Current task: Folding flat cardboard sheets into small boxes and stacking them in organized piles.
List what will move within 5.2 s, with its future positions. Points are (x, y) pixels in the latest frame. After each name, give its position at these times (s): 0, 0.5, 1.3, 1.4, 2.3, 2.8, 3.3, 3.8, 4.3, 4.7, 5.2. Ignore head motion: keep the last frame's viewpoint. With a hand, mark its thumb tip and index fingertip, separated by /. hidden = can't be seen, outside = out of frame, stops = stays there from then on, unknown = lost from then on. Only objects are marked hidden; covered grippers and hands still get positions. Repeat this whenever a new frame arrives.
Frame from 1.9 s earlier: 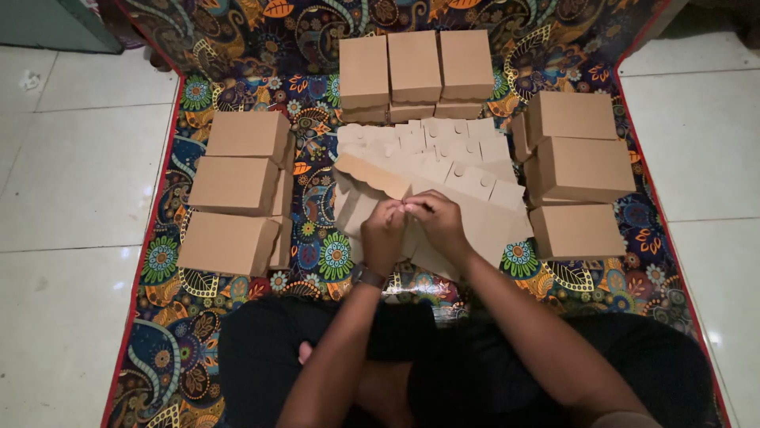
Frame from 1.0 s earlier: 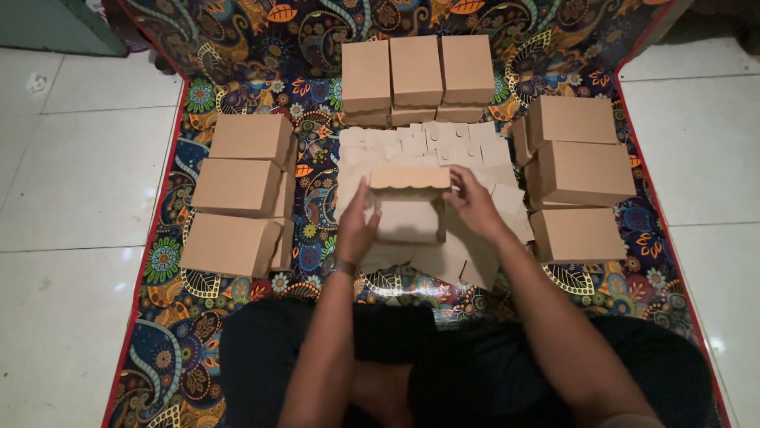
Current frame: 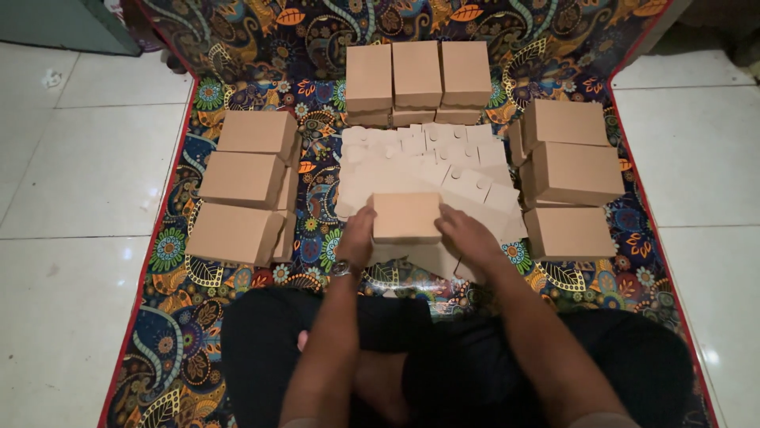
folded brown cardboard box: (406, 216) (418, 197) (592, 225) (588, 224) (598, 223) stops
die-cut cardboard box sheet: (444, 204) (444, 204) (444, 204) (444, 204) (431, 189) (462, 131) (431, 188) (429, 187) (423, 183) (422, 181) (418, 170)
left hand: (370, 223)/(379, 211) (378, 225)/(386, 199) (441, 276)/(443, 240) (439, 273)/(444, 239) (411, 209)/(415, 209) (360, 184)/(357, 177) (390, 224)/(371, 216) (380, 231)/(378, 220) (423, 233)/(410, 206) (428, 232)/(418, 209) (433, 237)/(419, 203)
right hand: (444, 238)/(436, 223) (438, 206)/(451, 193) (641, 231)/(642, 223) (638, 230)/(640, 226) (487, 221)/(477, 188) (486, 189)/(473, 162) (419, 276)/(416, 247) (473, 232)/(490, 216) (429, 217)/(430, 205) (423, 228)/(422, 212) (402, 228)/(412, 202)

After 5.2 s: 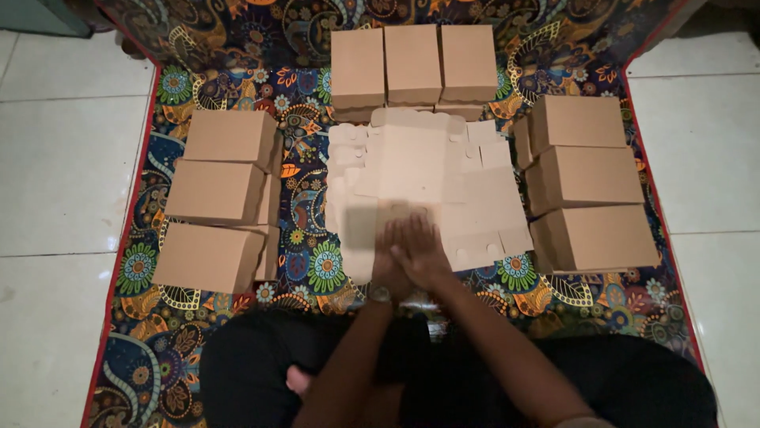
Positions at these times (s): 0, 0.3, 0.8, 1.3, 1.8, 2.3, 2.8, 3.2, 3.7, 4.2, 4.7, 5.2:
die-cut cardboard box sheet: (410, 190) (412, 196) (404, 231) (405, 228) (407, 237) (402, 255) (403, 253) (407, 207) (394, 208) (392, 208) (403, 215) (403, 218)
left hand: (427, 257)/(412, 221) (389, 226)/(389, 203) (395, 255)/(358, 235) (389, 251)/(382, 231) (383, 232)/(362, 219) (387, 251)/(380, 218) (384, 243)/(382, 224) (380, 215)/(355, 179) (377, 258)/(363, 228) (402, 304)/(389, 251) (382, 266)/(381, 255) (393, 270)/(377, 235)
right hand: (393, 248)/(403, 219) (459, 219)/(457, 218) (440, 246)/(471, 234) (421, 246)/(425, 240) (440, 227)/(465, 210) (432, 250)/(423, 219) (419, 239)/(423, 215) (443, 190)/(458, 167) (436, 276)/(421, 256) (450, 279)/(451, 268) (443, 261)/(434, 255) (429, 294)/(422, 242)

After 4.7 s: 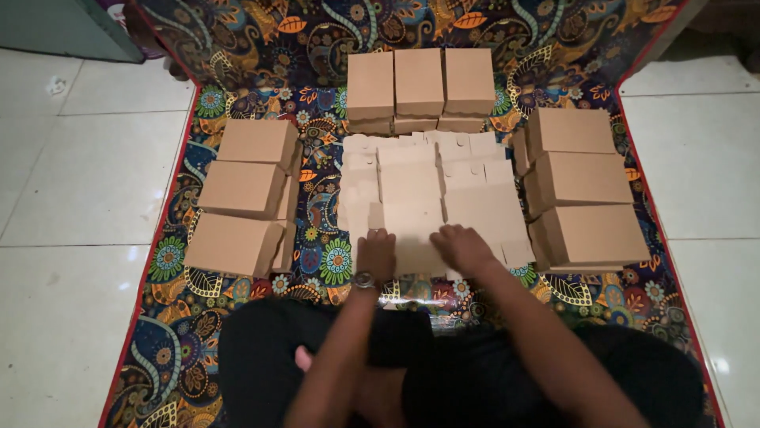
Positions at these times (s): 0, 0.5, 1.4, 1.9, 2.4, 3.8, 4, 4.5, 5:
die-cut cardboard box sheet: (411, 214) (411, 214) (409, 208) (413, 197) (399, 205) (409, 229) (408, 233) (408, 232) (409, 225)
left hand: (390, 255)/(389, 245) (400, 255)/(386, 224) (393, 224)/(384, 200) (391, 236)/(389, 214) (443, 301)/(431, 278) (403, 248)/(406, 234) (402, 229)/(400, 231) (401, 229)/(386, 224) (426, 238)/(380, 204)
right hand: (446, 247)/(438, 242) (432, 276)/(427, 229) (422, 269)/(423, 227) (409, 239)/(415, 223) (404, 249)/(406, 229) (419, 242)/(413, 229) (415, 245)/(421, 233) (442, 228)/(459, 220) (438, 215)/(443, 197)

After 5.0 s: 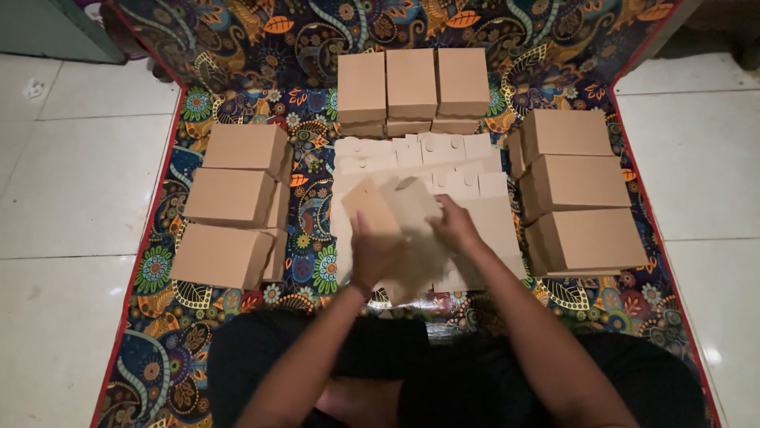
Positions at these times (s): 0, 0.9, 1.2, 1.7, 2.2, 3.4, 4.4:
die-cut cardboard box sheet: (398, 229) (383, 238) (374, 236) (378, 238) (386, 235) (377, 235) (418, 235)
left hand: (415, 242)/(369, 208) (376, 231)/(372, 214) (415, 194)/(409, 192) (405, 215)/(389, 195) (408, 238)/(391, 211) (410, 258)/(392, 217) (381, 255)/(365, 239)
right hand: (426, 220)/(431, 202) (438, 230)/(424, 196) (436, 227)/(416, 201) (434, 227)/(422, 201) (429, 235)/(417, 211) (387, 264)/(390, 230) (467, 222)/(487, 194)

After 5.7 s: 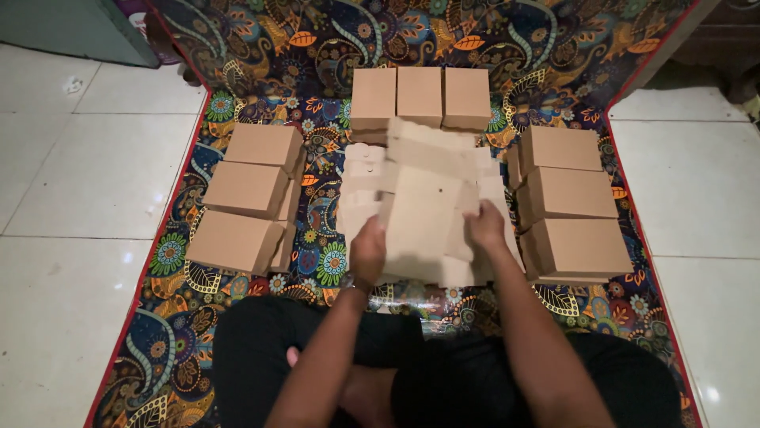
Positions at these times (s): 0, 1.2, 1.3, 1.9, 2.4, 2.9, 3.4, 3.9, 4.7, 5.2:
die-cut cardboard box sheet: (425, 204) (416, 205) (417, 206) (417, 205) (415, 205) (420, 209) (408, 209) (397, 208) (389, 203) (389, 203)
left hand: (383, 226)/(382, 215) (393, 245)/(384, 235) (393, 245)/(383, 234) (397, 243)/(384, 233) (395, 242)/(385, 232) (402, 245)/(393, 239) (372, 239)/(366, 215) (425, 262)/(424, 264) (410, 245)/(414, 236) (412, 241)/(417, 235)
right hand: (466, 214)/(475, 208) (401, 253)/(398, 253) (402, 253)/(399, 251) (404, 251)/(403, 251) (395, 244)/(393, 247) (405, 249)/(396, 254) (453, 233)/(470, 223) (448, 254)/(452, 251) (416, 246)/(423, 249) (418, 247)/(421, 249)

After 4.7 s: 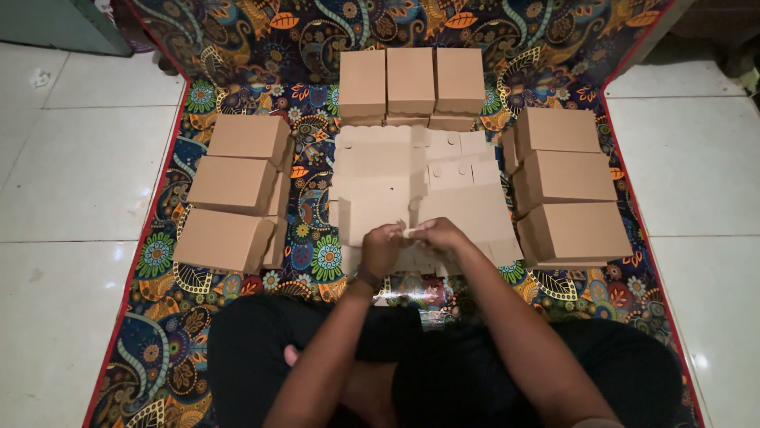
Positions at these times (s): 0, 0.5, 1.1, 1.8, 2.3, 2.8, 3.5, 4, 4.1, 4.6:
die-cut cardboard box sheet: (380, 194) (380, 194) (382, 197) (419, 209) (432, 210) (424, 213) (423, 215) (417, 211) stops
left hand: (403, 236)/(406, 226) (405, 232)/(410, 225) (407, 233)/(406, 227) (427, 248)/(415, 205) (407, 222)/(404, 211) (395, 233)/(396, 238) (395, 230)/(389, 232) (390, 229)/(390, 232) (392, 229)/(391, 229) (400, 225)/(392, 223)
right hand: (409, 236)/(416, 239) (412, 238)/(415, 239) (409, 239)/(411, 241) (449, 165)/(446, 183) (447, 183)/(450, 180) (403, 227)/(401, 229) (404, 227)/(401, 231) (396, 228)/(393, 233) (399, 229)/(398, 226) (398, 228)/(399, 228)

